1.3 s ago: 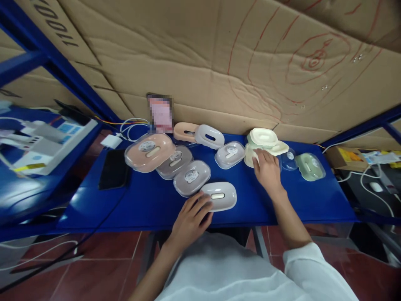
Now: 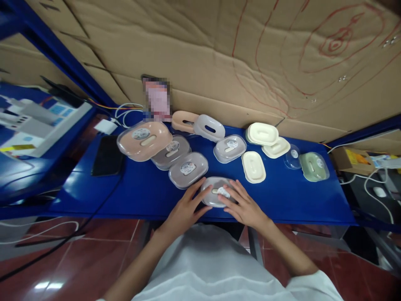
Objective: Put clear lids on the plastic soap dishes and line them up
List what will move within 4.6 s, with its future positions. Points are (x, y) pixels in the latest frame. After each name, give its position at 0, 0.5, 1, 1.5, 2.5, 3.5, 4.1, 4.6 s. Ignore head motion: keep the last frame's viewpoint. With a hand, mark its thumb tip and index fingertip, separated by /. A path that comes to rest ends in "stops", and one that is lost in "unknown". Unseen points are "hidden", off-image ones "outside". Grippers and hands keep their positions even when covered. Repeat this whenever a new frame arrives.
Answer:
grey slotted soap dish: (217, 192) (217, 193) (218, 195) (218, 199) (170, 158) stops
grey slotted soap dish: (209, 128) (209, 128) (209, 128) (209, 128) (204, 121) (234, 186) (227, 187) (223, 188)
clear lid with sticker: (219, 191) (218, 191) (219, 193) (219, 198) (171, 156) stops
clear lid with sticker: (293, 157) (293, 157) (293, 157) (293, 157) (293, 157) (293, 157) (293, 157) (287, 164)
left hand: (208, 205)/(212, 186) (207, 206)/(210, 187) (207, 207)/(211, 191) (204, 210)/(209, 196) (193, 204)/(194, 205) (221, 201)/(229, 193) (218, 202)/(222, 195) (212, 202)/(215, 197)
right hand: (225, 206)/(217, 196) (227, 207)/(216, 197) (225, 211)/(215, 202) (239, 215)/(234, 193) (209, 131)/(209, 128) (252, 197)/(249, 191) (231, 209)/(226, 194) (272, 171)/(287, 163)

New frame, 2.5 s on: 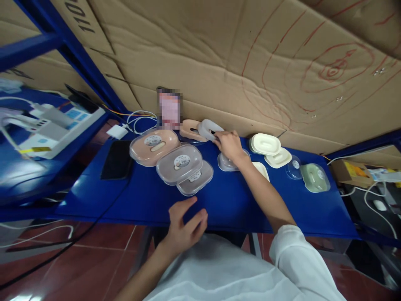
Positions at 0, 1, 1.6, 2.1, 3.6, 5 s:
grey slotted soap dish: (211, 131) (239, 195) (232, 196) (228, 197) (226, 198) (219, 155)
clear lid with sticker: (294, 168) (294, 168) (294, 168) (289, 175) (227, 196) (222, 153)
left hand: (200, 212)/(202, 213) (226, 210)/(234, 202) (223, 210)/(227, 204) (217, 211)/(220, 206) (218, 212)/(219, 195) (215, 214)/(220, 206)
right hand: (215, 140)/(215, 137) (256, 207)/(253, 200) (236, 218)/(231, 203) (275, 181)/(289, 173) (238, 213)/(229, 205) (230, 169)/(224, 157)

